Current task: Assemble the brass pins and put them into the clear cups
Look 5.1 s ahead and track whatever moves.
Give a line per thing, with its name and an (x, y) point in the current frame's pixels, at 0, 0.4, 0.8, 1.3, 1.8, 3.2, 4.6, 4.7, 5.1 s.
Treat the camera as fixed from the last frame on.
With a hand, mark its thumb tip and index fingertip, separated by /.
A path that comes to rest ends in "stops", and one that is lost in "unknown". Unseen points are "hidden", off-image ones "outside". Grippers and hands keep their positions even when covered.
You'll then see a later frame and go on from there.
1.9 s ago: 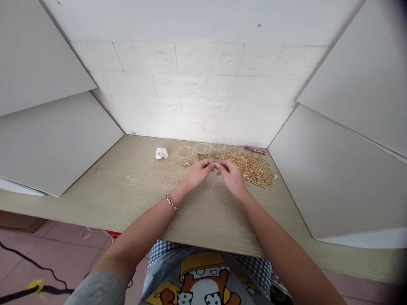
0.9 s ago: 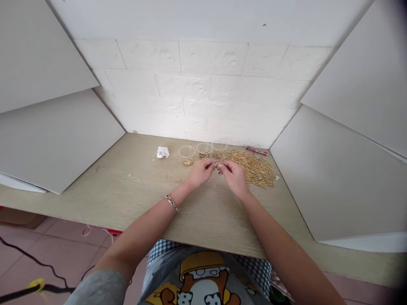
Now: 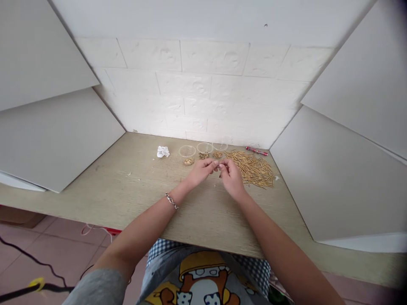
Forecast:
left hand: (219, 162)/(218, 171) (219, 161)/(216, 167) (217, 162)/(217, 164) (217, 163)/(218, 165) (217, 161)/(217, 164) (213, 160)/(214, 163) (214, 161)/(215, 164) stops
right hand: (220, 165)/(219, 165) (221, 165)/(219, 164) (220, 166)/(217, 164) (220, 166)/(218, 164) (220, 165)/(217, 164) (240, 162)/(234, 160) (236, 158)/(234, 160) stops

